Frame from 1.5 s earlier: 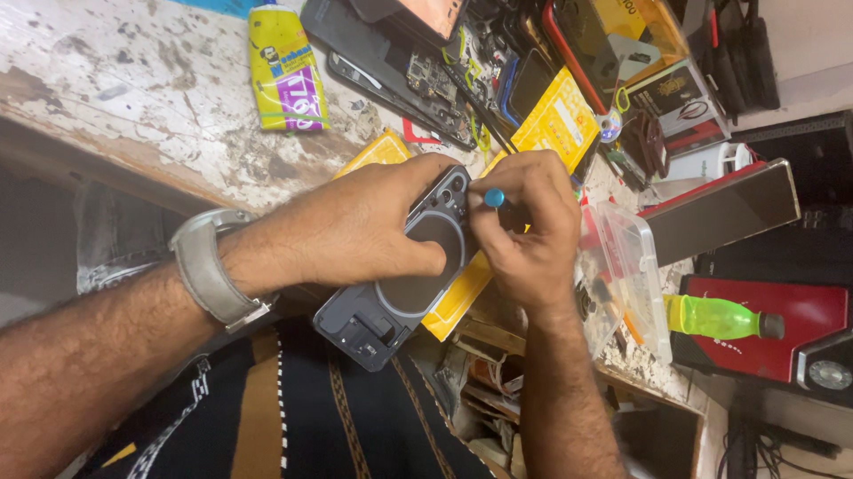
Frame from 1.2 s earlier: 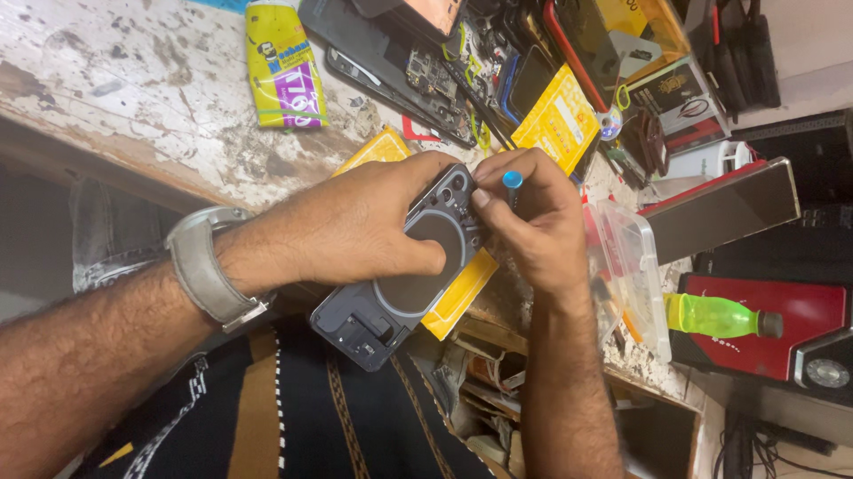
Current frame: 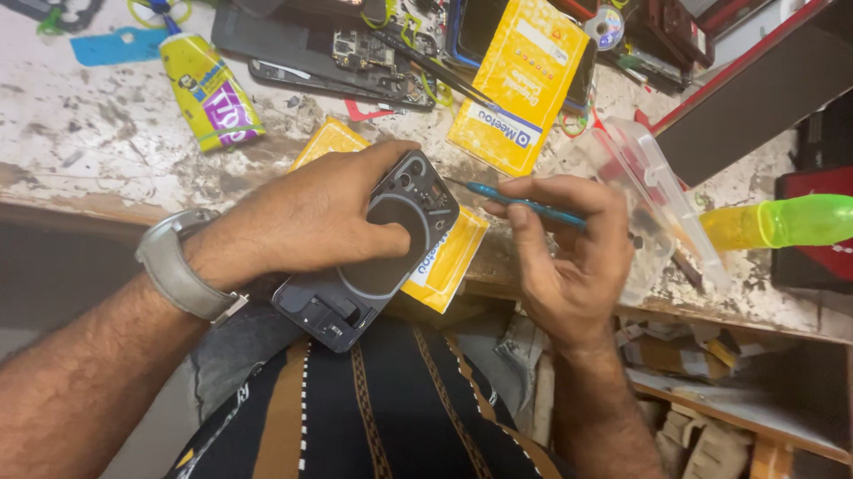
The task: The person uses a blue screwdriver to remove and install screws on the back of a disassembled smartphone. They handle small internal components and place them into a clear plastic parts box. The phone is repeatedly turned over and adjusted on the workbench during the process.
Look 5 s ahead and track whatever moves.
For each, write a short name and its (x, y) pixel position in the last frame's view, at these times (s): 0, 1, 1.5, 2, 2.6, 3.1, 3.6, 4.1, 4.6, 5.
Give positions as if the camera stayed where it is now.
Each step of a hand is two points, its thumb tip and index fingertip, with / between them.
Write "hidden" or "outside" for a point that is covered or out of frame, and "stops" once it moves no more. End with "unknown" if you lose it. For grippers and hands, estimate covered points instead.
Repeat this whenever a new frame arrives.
dark smartphone with exposed back: (369, 253) (367, 250) (366, 248) (367, 247) (366, 248) (365, 248) (367, 241) (345, 177) (396, 231) (421, 224)
blue screwdriver: (522, 205) (497, 186) (462, 171) (481, 168) (476, 165) (478, 165) (549, 135) (471, 209) (558, 198) (559, 209)
yellow Meetoo packet: (433, 246) (433, 246) (433, 246) (433, 246) (433, 246) (433, 246) (433, 246) (433, 246) (454, 247) (446, 257)
left hand: (401, 238)/(414, 149) (397, 237)/(409, 150) (395, 235)/(406, 153) (397, 232)/(407, 158) (396, 233)/(407, 159) (397, 233)/(404, 158) (390, 227)/(403, 139) (354, 149)/(379, 81) (430, 256)/(426, 136) (435, 267)/(446, 152)
right hand: (519, 205)/(550, 182) (496, 192)/(514, 173) (471, 190)/(496, 162) (488, 187)/(501, 167) (466, 181)/(475, 159) (473, 179)/(467, 141) (542, 194)/(527, 171) (433, 271)/(458, 228) (517, 238)/(546, 203) (531, 240)/(556, 219)

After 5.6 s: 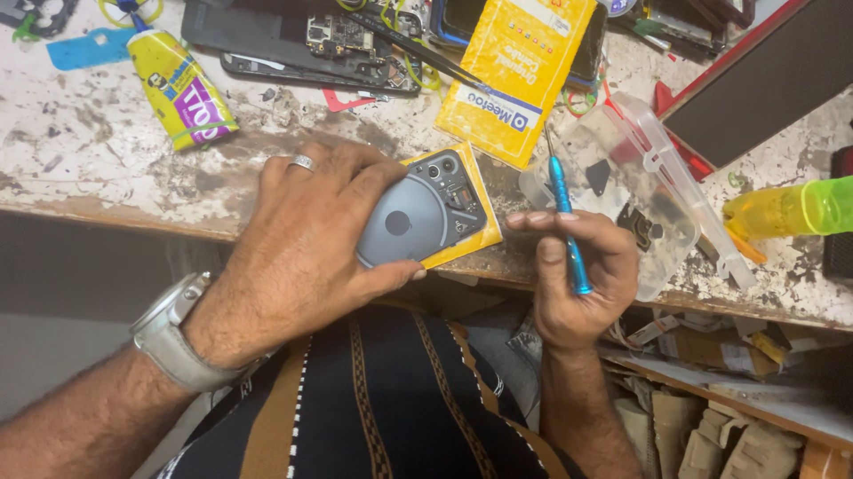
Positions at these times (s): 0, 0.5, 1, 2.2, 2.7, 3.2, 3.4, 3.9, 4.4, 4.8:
dark smartphone with exposed back: (389, 226) (409, 224) (438, 225) (392, 219) (387, 223) (389, 220) (390, 219) (385, 215) (392, 219) (388, 223)
blue screwdriver: (564, 206) (745, 351) (786, 338) (501, 239) (497, 243) (498, 246) (505, 238) (499, 234) (494, 241) (488, 243)
yellow Meetoo packet: (440, 250) (440, 250) (440, 250) (396, 218) (384, 220) (384, 220) (384, 220) (393, 213) (408, 215) (408, 211)
left hand: (414, 280)/(395, 169) (416, 271)/(405, 172) (441, 265)/(457, 173) (341, 250)/(321, 180) (321, 219)/(320, 198) (317, 243)/(320, 198) (325, 260)/(321, 196) (339, 272)/(322, 192) (400, 276)/(358, 186) (414, 270)/(369, 182)
right hand: (548, 240)/(566, 225) (743, 364)/(732, 328) (758, 302)/(780, 278) (468, 251)/(472, 218) (466, 244)/(467, 225) (466, 239)/(471, 223) (466, 242)/(472, 226) (467, 232)/(471, 218) (469, 235)/(471, 223) (465, 238)/(467, 225)

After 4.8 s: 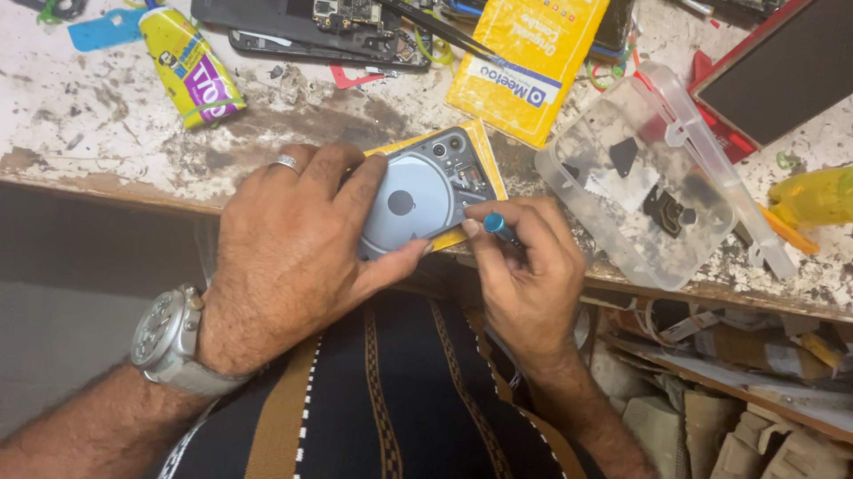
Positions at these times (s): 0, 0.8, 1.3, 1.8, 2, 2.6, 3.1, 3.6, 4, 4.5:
dark smartphone with exposed back: (393, 208) (401, 197) (413, 197) (409, 194) (401, 193) (394, 204) (390, 203) (385, 210) (376, 210) (366, 210)
blue screwdriver: (498, 228) (493, 287) (464, 317) (469, 313) (487, 293) (474, 263) (471, 257) (460, 244) (453, 258) (441, 215)
yellow Meetoo packet: (413, 201) (413, 201) (413, 201) (413, 201) (413, 201) (413, 201) (413, 201) (408, 202) (396, 204) (386, 204)
left hand: (420, 256)/(372, 166) (416, 234)/(380, 160) (406, 203)/(381, 163) (412, 216)/(383, 158) (416, 238)/(381, 157) (409, 255)/(370, 162) (409, 255)/(370, 159) (403, 265)/(370, 170) (342, 256)/(315, 152) (307, 213)/(309, 171)
right hand: (474, 223)/(476, 209) (477, 285)/(478, 259) (460, 329)/(453, 290) (463, 325)/(460, 285) (472, 293)/(478, 257) (467, 258)/(470, 214) (457, 253)/(468, 202) (436, 252)/(439, 203) (426, 254)/(409, 196) (421, 249)/(402, 181)

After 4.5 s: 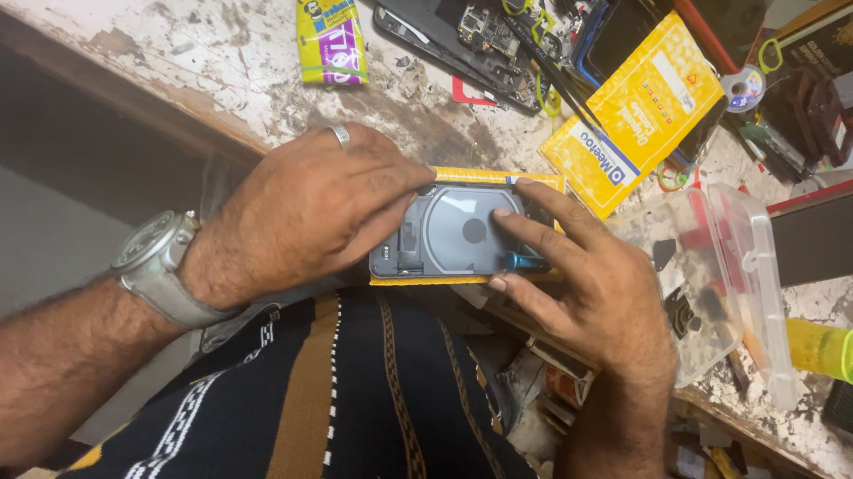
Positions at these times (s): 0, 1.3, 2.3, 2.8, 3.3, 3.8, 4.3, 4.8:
dark smartphone with exposed back: (461, 232) (461, 233) (465, 232) (458, 234) (461, 234) (466, 235) (471, 236) (507, 240)
blue screwdriver: (528, 262) (526, 280) (530, 270) (525, 267) (532, 264) (536, 266) (542, 272) (578, 388)
yellow Meetoo packet: (465, 228) (465, 228) (465, 228) (465, 228) (465, 228) (472, 230) (478, 233) (508, 231)
left hand: (406, 212)/(424, 174) (408, 214)/(427, 178) (409, 214)/(429, 183) (390, 192)/(419, 165) (429, 276)/(437, 191) (435, 274)/(445, 187) (438, 277)/(449, 187) (484, 301)/(523, 250)
right hand: (493, 286)/(503, 217) (490, 286)/(506, 224) (489, 286)/(503, 223) (488, 278)/(502, 221) (486, 284)/(504, 222) (489, 289)/(506, 223) (510, 278)/(527, 224) (549, 336)/(574, 312)

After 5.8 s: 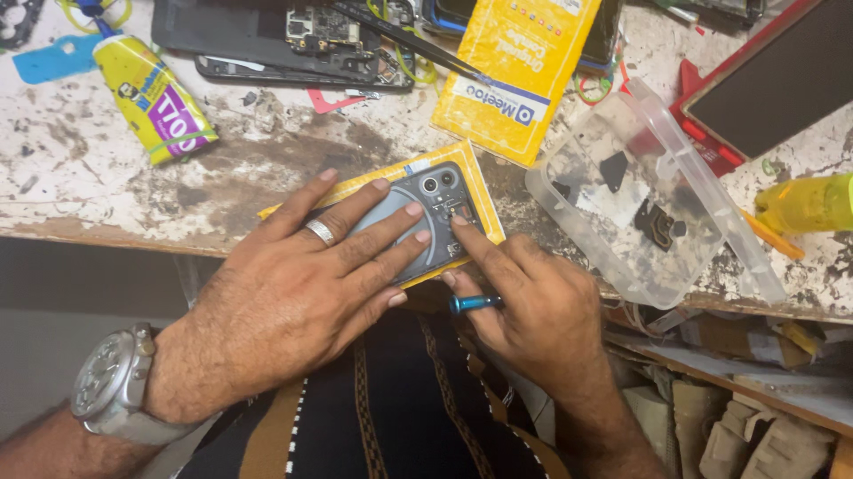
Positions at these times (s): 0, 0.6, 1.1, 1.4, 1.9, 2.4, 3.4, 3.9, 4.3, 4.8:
dark smartphone with exposed back: (386, 229) (389, 233) (393, 230) (391, 231) (394, 232) (395, 231) (432, 223) (416, 223) (412, 222) (432, 220)
blue screwdriver: (476, 303) (474, 304) (471, 294) (474, 290) (491, 297) (475, 304) (509, 302) (498, 294) (479, 273) (501, 323)
left hand: (398, 303)/(419, 236) (399, 302)/(412, 238) (403, 303)/(416, 240) (402, 304)/(415, 242) (402, 306)/(416, 244) (403, 305)/(416, 242) (433, 294)/(451, 225) (421, 297)/(446, 216) (411, 297)/(422, 222) (416, 303)/(410, 229)
right hand: (449, 281)/(457, 225) (451, 279)/(459, 230) (439, 274)/(453, 218) (442, 281)/(456, 217) (453, 279)/(463, 225) (445, 277)/(457, 228) (477, 268)/(492, 245) (477, 262)/(481, 233) (465, 275)/(455, 222) (472, 307)/(482, 273)

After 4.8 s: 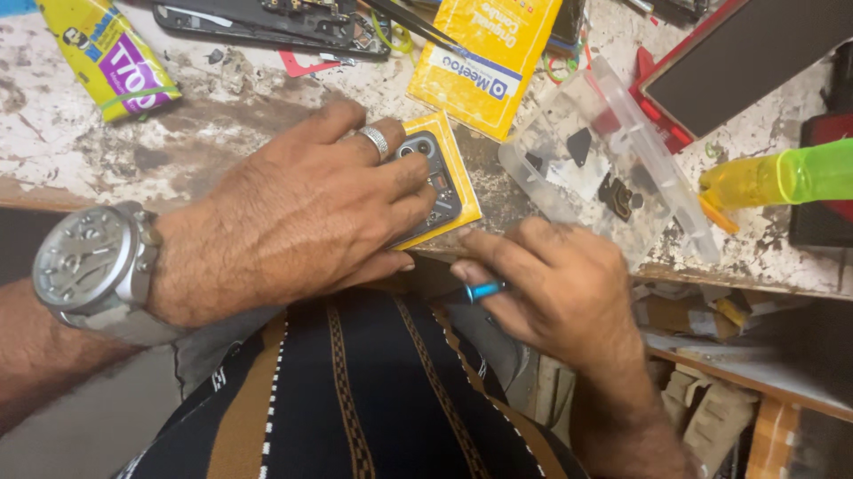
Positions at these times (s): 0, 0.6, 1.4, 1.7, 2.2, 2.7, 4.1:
dark smartphone with exposed back: (416, 190) (426, 197) (357, 196) (355, 198) (351, 202) (362, 212) (362, 212)
blue screwdriver: (486, 289) (477, 335) (497, 317) (491, 318) (492, 317) (599, 273) (590, 181)
small black square phone component: (534, 161) (534, 161) (534, 161) (534, 161) (534, 161) (534, 161) (567, 169)
left hand: (401, 272)/(395, 199) (409, 264)/(399, 191) (448, 176)/(458, 151) (449, 169)/(458, 152) (450, 173)/(471, 153) (367, 167)/(369, 134) (282, 155)/(274, 144)
right hand: (457, 274)/(467, 239) (447, 310)/(457, 278) (470, 292)/(481, 270) (466, 293)/(477, 272) (466, 291)/(477, 272) (590, 244)/(607, 217) (590, 200)/(582, 161)

